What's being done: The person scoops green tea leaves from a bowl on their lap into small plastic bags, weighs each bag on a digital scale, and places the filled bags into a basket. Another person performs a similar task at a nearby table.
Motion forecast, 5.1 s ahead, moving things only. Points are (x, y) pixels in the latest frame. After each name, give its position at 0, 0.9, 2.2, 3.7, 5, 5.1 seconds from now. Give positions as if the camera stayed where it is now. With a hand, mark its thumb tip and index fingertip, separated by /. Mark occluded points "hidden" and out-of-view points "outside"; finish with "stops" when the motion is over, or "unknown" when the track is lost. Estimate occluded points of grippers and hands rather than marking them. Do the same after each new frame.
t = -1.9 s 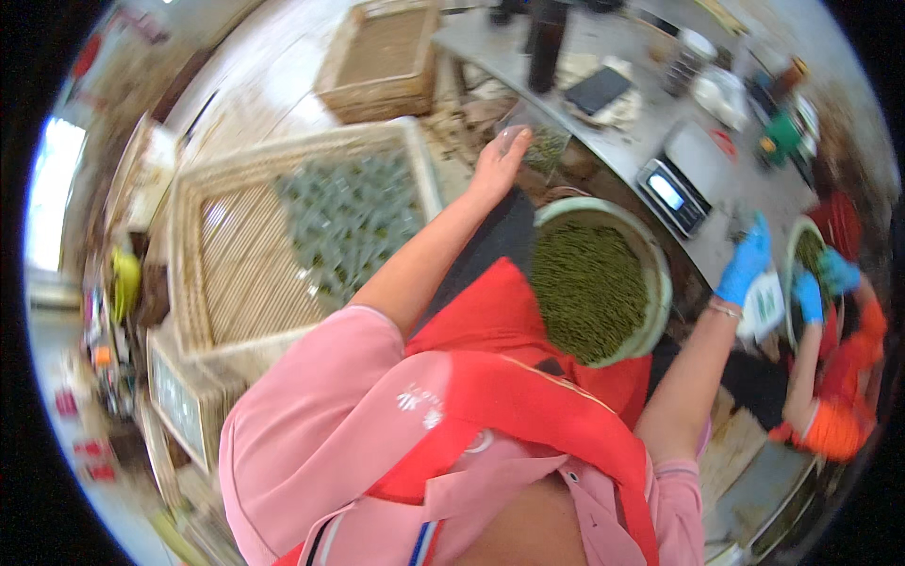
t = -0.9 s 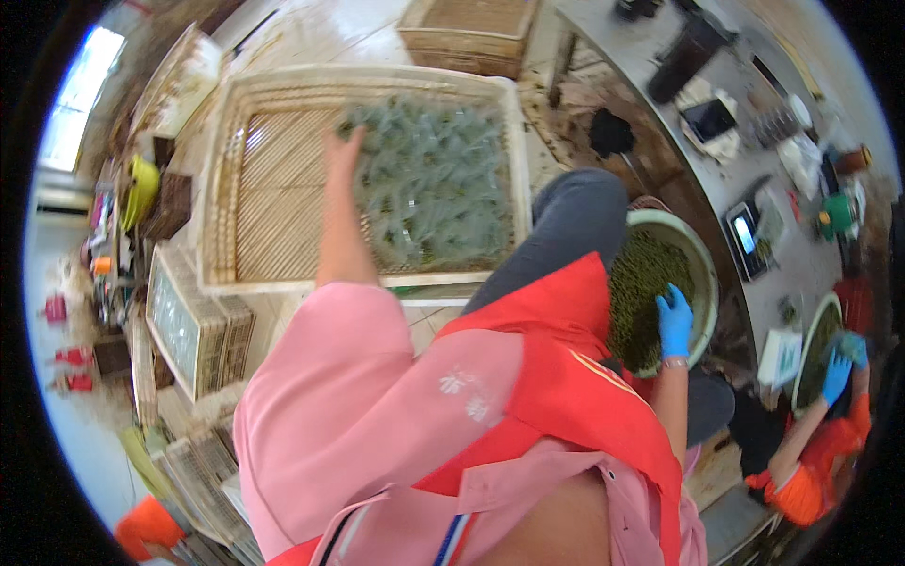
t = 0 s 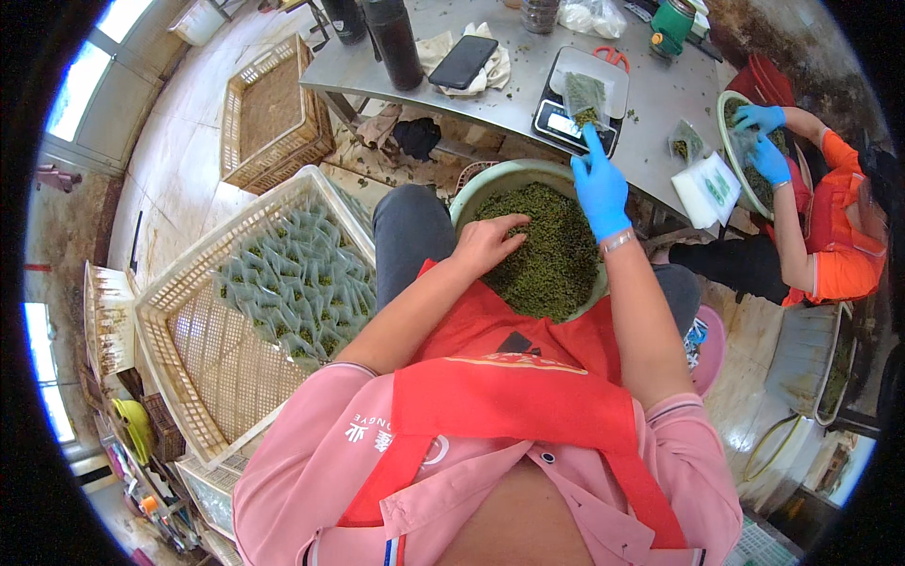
small clear bag of green leaves: (584, 99) (584, 99) (584, 99) (494, 123) (269, 212) (220, 281)
small clear bag of green leaves: (686, 143) (686, 143) (686, 143) (686, 143) (586, 93) (584, 92)
left hand: (522, 240)/(523, 220) (525, 234)/(528, 226) (521, 236)/(517, 229) (492, 150)/(483, 116) (264, 222)/(267, 221) (224, 285)/(222, 287)
right hand: (575, 162)/(583, 138) (543, 222)/(543, 214) (556, 232)/(551, 228) (512, 147)/(493, 135) (607, 112)/(600, 97) (606, 137)/(600, 122)

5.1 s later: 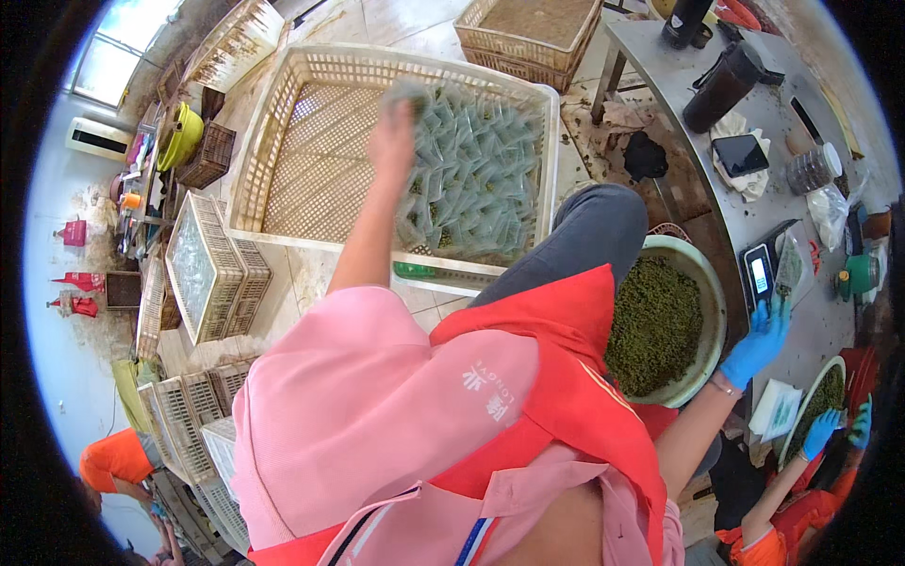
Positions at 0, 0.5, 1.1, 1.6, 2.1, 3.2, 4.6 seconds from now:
small clear bag of green leaves: (406, 99) (390, 136) hidden hidden hidden hidden hidden
left hand: (408, 106)/(398, 105) (405, 139)/(377, 132) (664, 329)/(677, 312) (660, 314)/(661, 306) (681, 315)/(684, 309) (684, 304)/(700, 292) (675, 314)/(681, 307)
right hand: (772, 310)/(776, 295) (653, 333)/(668, 323) (686, 328)/(682, 323) (758, 294)/(768, 284) (699, 312)/(697, 313) (699, 307)/(700, 304) (693, 325)/(692, 317)

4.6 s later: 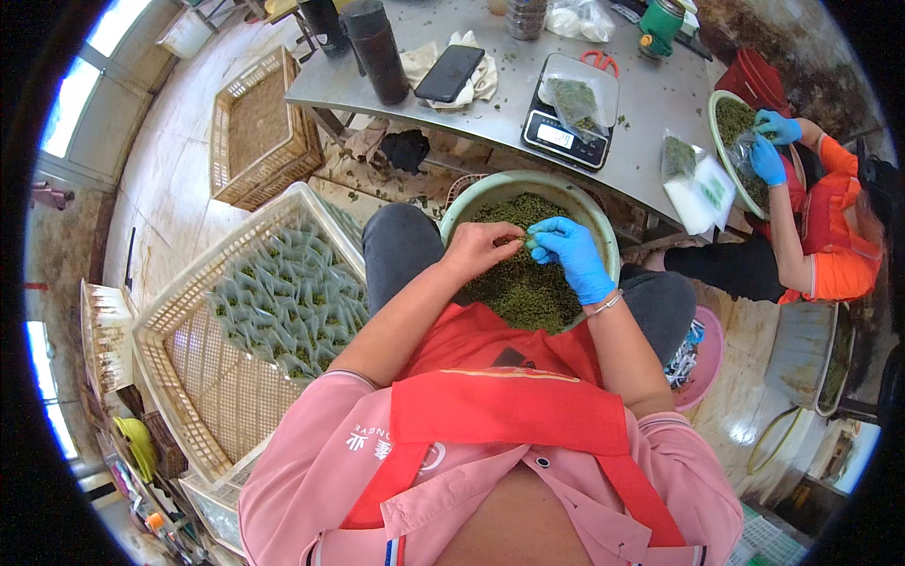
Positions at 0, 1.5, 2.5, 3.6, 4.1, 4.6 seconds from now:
small clear bag of green leaves: (575, 106) (483, 137) (442, 148) (263, 280) hidden hidden
small clear bag of green leaves: (679, 157) (679, 157) (664, 132) (566, 96) stops
left hand: (518, 245)/(518, 234) (489, 162)/(475, 131) (434, 148)/(428, 140) (276, 289)/(252, 281) (532, 258)/(532, 244) (513, 253)/(512, 231)
right hand: (542, 234)/(536, 229) (501, 160)/(492, 150) (677, 129)/(670, 123) (525, 266)/(529, 263) (552, 242)/(547, 233) (578, 139)/(570, 114)

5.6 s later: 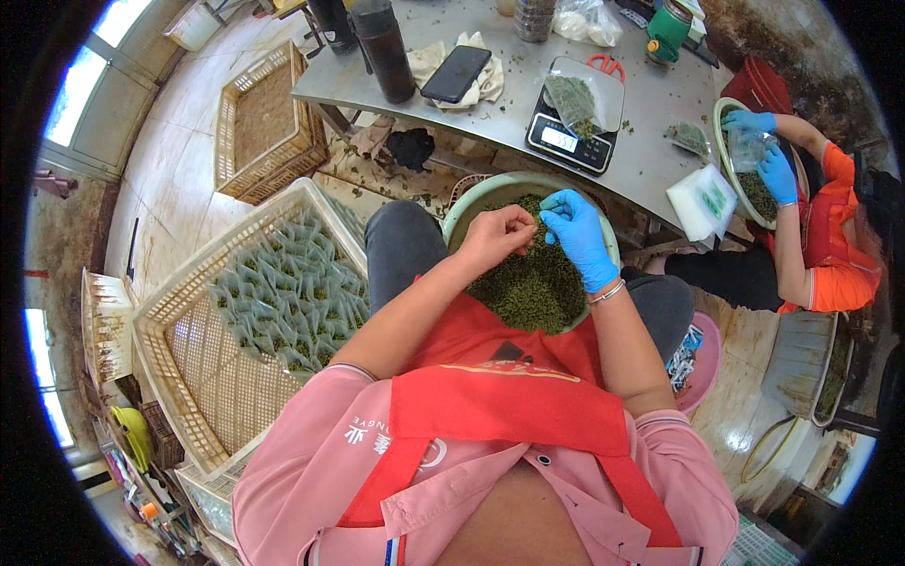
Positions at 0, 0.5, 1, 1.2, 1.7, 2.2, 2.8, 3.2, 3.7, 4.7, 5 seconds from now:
clump of green sprigs: hidden hidden (588, 135) (590, 137) (601, 157) (560, 201) (544, 210) (584, 152) hidden hidden hidden
left hand: (533, 232)/(531, 224) (527, 243)/(528, 227) (553, 216)/(556, 189) (559, 203)/(573, 168) (577, 162)/(578, 124) (539, 209)/(541, 201) (526, 206)/(528, 200) (504, 227)/(507, 224) (507, 239)/(509, 235) (517, 259)/(520, 248) (514, 259)/(515, 247)
right hand: (545, 213)/(546, 205) (586, 147)/(591, 138) (607, 153)/(606, 148) (609, 156)/(608, 150) (619, 179)/(616, 172) (586, 204)/(579, 193) (567, 204)/(561, 198) (595, 159)/(593, 152) (586, 128)/(607, 101) (592, 176)/(601, 167) (594, 147)/(596, 146)

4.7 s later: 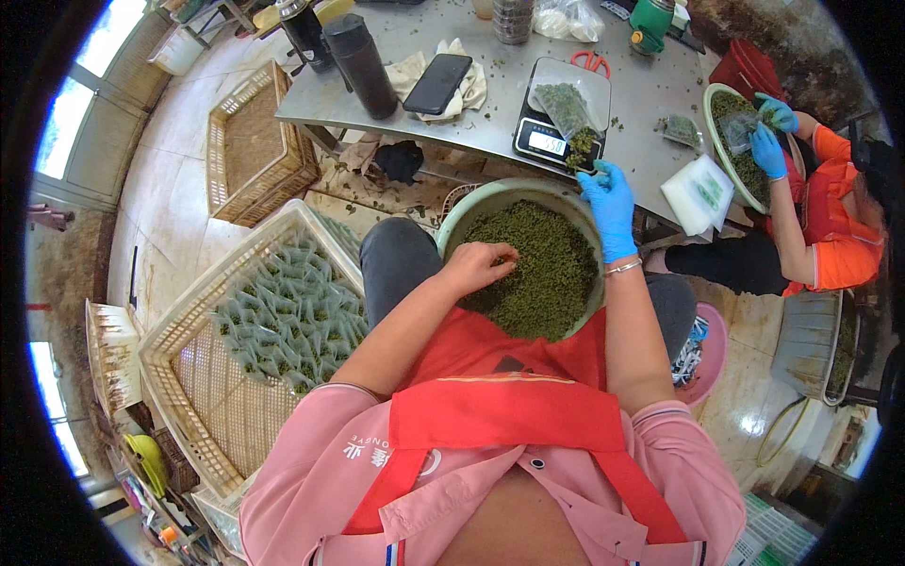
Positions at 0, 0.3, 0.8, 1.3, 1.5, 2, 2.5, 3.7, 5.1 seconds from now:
small clear bag of green leaves: (564, 109) (564, 109) (564, 109) (560, 98) (561, 102) (561, 102) (561, 102) (561, 102) (542, 88)
left hand: (514, 269)/(516, 257) (511, 268)/(512, 256) (511, 269)/(513, 258) (511, 267)/(511, 258) (511, 268)/(512, 259) (506, 264)/(508, 254) (509, 263)/(511, 255) (494, 268)/(495, 251) (494, 153)/(476, 127)
right hand: (585, 178)/(593, 168) (585, 149)/(587, 147) (577, 150)/(592, 135) (570, 105)/(591, 99) (593, 129)/(605, 117) (587, 170)/(587, 160) (579, 138)/(587, 125) (547, 168)/(556, 164) (550, 116)/(544, 104)

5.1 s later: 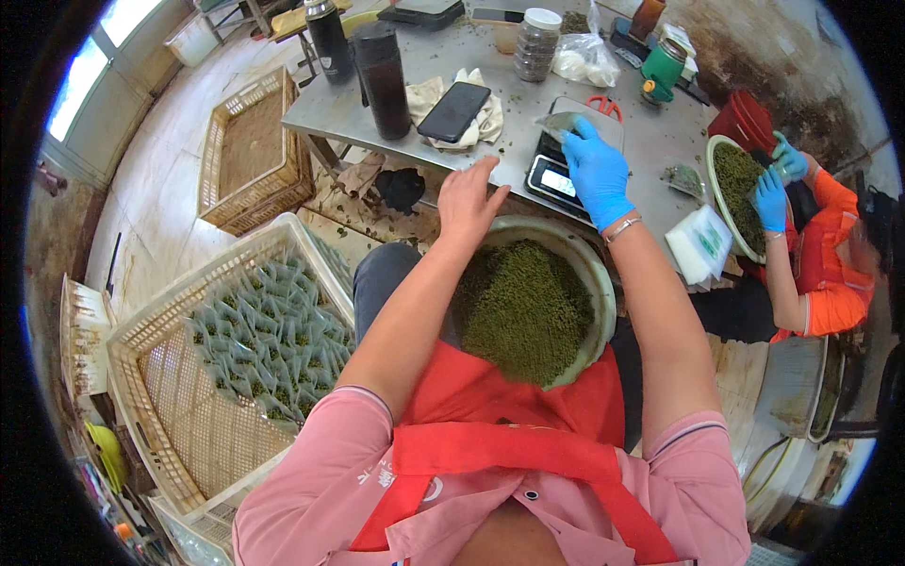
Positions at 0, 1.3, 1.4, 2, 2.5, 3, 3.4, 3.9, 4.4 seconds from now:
small clear bag of green leaves: (560, 126) (514, 183) (515, 178) (503, 172) (494, 177) (237, 314) (263, 411) hidden hidden
small clear bag of green leaves: (684, 180) (684, 180) (684, 180) (684, 180) (680, 153) (591, 146) stops
left hand: (505, 187)/(490, 158) (509, 195)/(499, 160) (502, 198)/(502, 163) (502, 193)/(488, 165) (502, 184)/(476, 165) (232, 318)/(223, 301) (256, 400)/(234, 402) (252, 356)/(221, 327) unknown
right hand: (565, 155)/(560, 142) (518, 202)/(510, 185) (512, 207)/(503, 194) (581, 191)/(571, 171) (675, 158)/(681, 143) (611, 210)/(606, 192) (522, 290)/(519, 273) (516, 320)/(519, 314) (574, 239)/(585, 218)

